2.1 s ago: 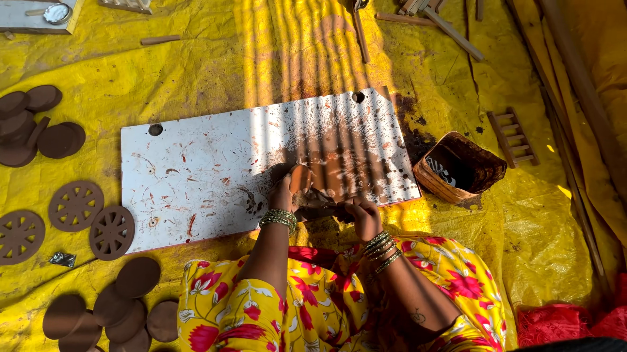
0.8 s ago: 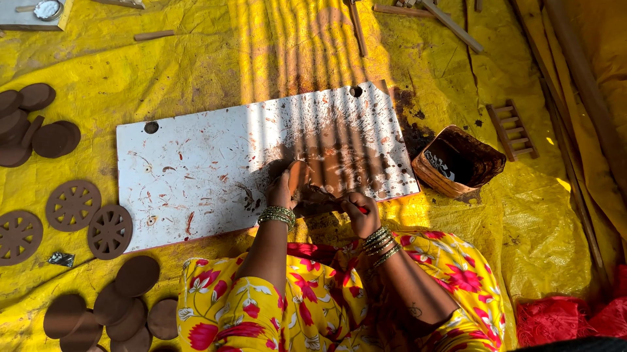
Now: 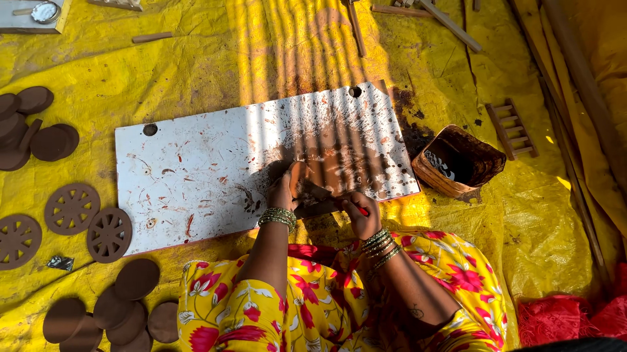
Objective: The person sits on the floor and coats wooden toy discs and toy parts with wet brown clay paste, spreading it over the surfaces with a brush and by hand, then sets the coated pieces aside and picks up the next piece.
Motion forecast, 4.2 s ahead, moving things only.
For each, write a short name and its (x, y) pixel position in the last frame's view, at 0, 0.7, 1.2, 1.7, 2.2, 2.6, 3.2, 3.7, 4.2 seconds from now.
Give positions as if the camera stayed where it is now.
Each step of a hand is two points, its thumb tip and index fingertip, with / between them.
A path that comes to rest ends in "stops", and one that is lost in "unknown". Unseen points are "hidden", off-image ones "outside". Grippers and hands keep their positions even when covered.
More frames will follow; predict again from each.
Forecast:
clay-coated wooden disc: (296, 177) (295, 180) (294, 180) (290, 188) (289, 188) (293, 188) (296, 176) stops
red-handled paintbrush: (331, 198) (332, 189) (342, 195) (326, 203) (318, 215) (320, 213) (328, 190) (327, 185) (319, 192)
left hand: (287, 168)/(291, 170) (282, 168)/(286, 170) (281, 169)/(280, 163) (271, 165)/(282, 162) (274, 165)/(282, 165) (279, 169)/(288, 172) (300, 171)/(294, 166) (305, 182)/(293, 164) (302, 184)/(296, 177)
right hand: (344, 197)/(338, 197) (344, 188)/(340, 191) (353, 204)/(347, 197) (336, 207)/(333, 209) (332, 223)/(327, 220) (338, 220)/(330, 218) (345, 200)/(336, 194) (352, 194)/(343, 191) (336, 213)/(333, 206)

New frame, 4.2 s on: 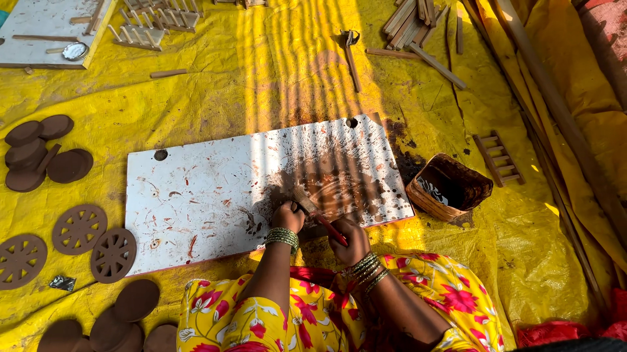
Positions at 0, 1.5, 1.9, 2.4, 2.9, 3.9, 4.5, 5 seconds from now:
red-handled paintbrush: (318, 217) (317, 228) (321, 207) (331, 199) (316, 204) (313, 212) (324, 202) (311, 206)
right hand: (334, 238)/(331, 231) (296, 269)/(296, 256) (323, 234)/(325, 221) (348, 216)/(341, 207) (336, 219)/(331, 210) (331, 226)/(326, 220) (339, 220)/(328, 206) (332, 227)/(323, 213)

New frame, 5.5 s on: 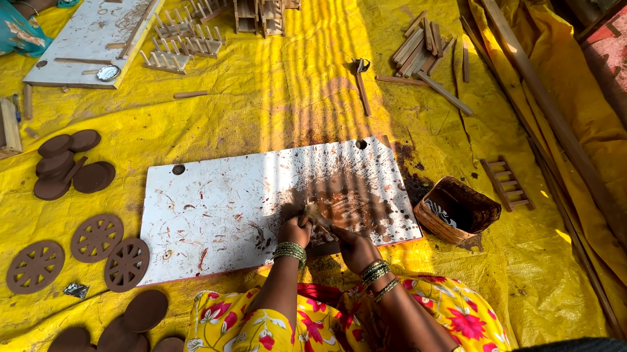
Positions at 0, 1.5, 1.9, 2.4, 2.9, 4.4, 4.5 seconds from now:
red-handled paintbrush: (322, 221) (333, 219) (330, 221) (328, 222) (319, 229) (318, 232) (312, 237)
left hand: (309, 224)/(301, 221) (314, 219)/(310, 211) (310, 219)/(305, 212) (309, 221)/(300, 213) (302, 214)/(305, 206) (295, 204)/(293, 199) (293, 203)/(294, 200)
right hand: (344, 244)/(334, 231) (351, 241)/(341, 227) (343, 242)/(335, 226) (344, 244)/(337, 231) (340, 251)/(330, 235) (321, 256)/(316, 234) (326, 264)/(318, 245)

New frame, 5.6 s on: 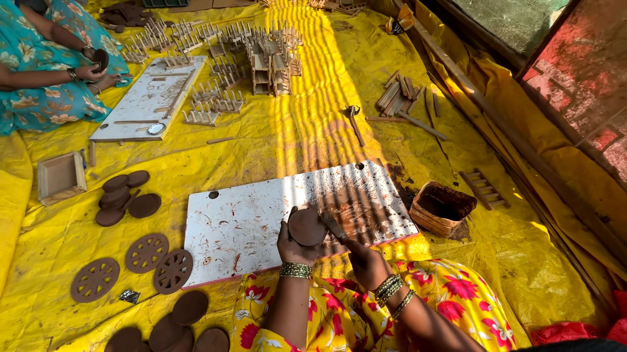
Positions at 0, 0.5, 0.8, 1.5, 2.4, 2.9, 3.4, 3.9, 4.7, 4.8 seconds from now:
clay-coated wooden disc: (307, 227) (313, 224) (313, 223) (313, 226) (337, 240) (317, 249) stops
red-handled paintbrush: (338, 231) (325, 238) (332, 231) (369, 236) (366, 234) (350, 240) (336, 234) (333, 246) (340, 246) (343, 241)
left hand: (281, 221)/(297, 207) (286, 219)/(300, 204) (290, 216)/(305, 202) (290, 217)/(301, 206) (338, 241)/(337, 233) (318, 253)/(313, 248) (318, 253)/(317, 247) (323, 246)/(316, 243) (318, 248)/(312, 243) (316, 250)/(311, 245)
right hand: (350, 253)/(341, 235) (338, 258)/(327, 242) (348, 261)/(338, 242) (373, 259)/(372, 240) (369, 249)/(368, 232) (365, 263)/(354, 245) (354, 259)/(344, 238) (349, 263)/(339, 246) (353, 264)/(344, 253) (358, 262)/(348, 246)

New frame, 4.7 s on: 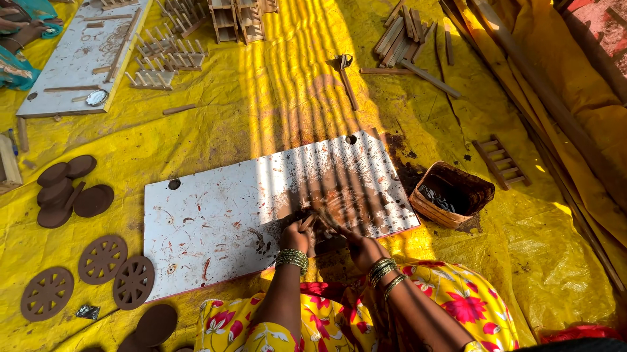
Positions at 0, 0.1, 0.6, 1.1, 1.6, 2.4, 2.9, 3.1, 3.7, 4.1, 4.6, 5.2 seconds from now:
clay-coated wooden disc: (307, 223) (304, 222) (306, 227) (302, 228) (302, 212) (280, 215) (298, 219) (304, 223) (300, 223) (296, 221) (289, 219) (293, 217)
red-handled paintbrush: (331, 223) (334, 219) (323, 226) (319, 231) (335, 229) (310, 241) (316, 233) (322, 224) (311, 241) (308, 244) (317, 232) (307, 246)
left hand: (307, 225)/(302, 218) (305, 227)/(300, 221) (310, 228)/(307, 223) (309, 230)/(304, 225) (296, 211)/(294, 205) (266, 210)/(274, 205) (285, 218)/(296, 204) (288, 219)/(297, 208) (284, 216)/(292, 207) (276, 211)/(290, 205) stops
right hand: (345, 243)/(336, 230) (351, 241)/(340, 224) (347, 251)/(334, 233) (343, 257)/(333, 239) (345, 245)/(341, 228) (338, 270)/(320, 245) (341, 260)/(327, 239) (340, 253)/(333, 233) (339, 267)/(321, 243) (342, 277)/(319, 249) (340, 261)/(328, 238) (338, 276)/(318, 247)

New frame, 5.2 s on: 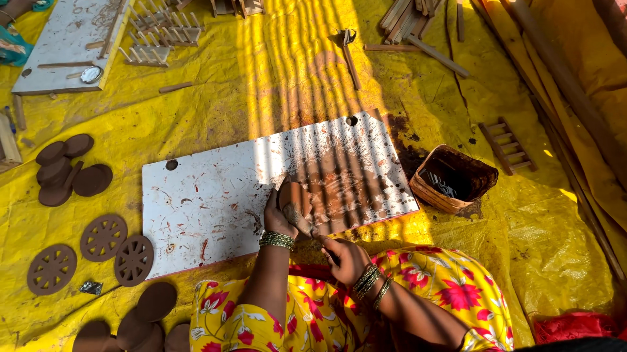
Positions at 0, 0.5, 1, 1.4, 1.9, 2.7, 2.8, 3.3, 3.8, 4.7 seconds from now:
clay-coated wooden disc: (293, 198) (283, 197) (301, 202) (276, 195) (281, 198) (274, 201) (278, 202) (302, 202) stops
red-handled paintbrush: (306, 228) (317, 205) (337, 196) (312, 224) (307, 226) (330, 202) (325, 208) (336, 207) (335, 215) (360, 208)
left hand: (274, 191)/(288, 183) (259, 187)/(276, 175) (280, 189)/(300, 183) (257, 190)/(268, 178) (264, 185)/(274, 179) (238, 197)/(267, 184) (246, 197)/(272, 185) (279, 193)/(300, 180) (293, 198)/(300, 173) (287, 192)/(299, 171)
right hand: (336, 258)/(317, 229) (342, 240)/(329, 220) (349, 220)/(345, 204) (330, 238)/(321, 221) (330, 251)/(319, 230) (349, 223)/(341, 206) (347, 232)/(340, 216) (360, 239)/(353, 218) (373, 248)/(358, 227) (376, 235)/(369, 214)

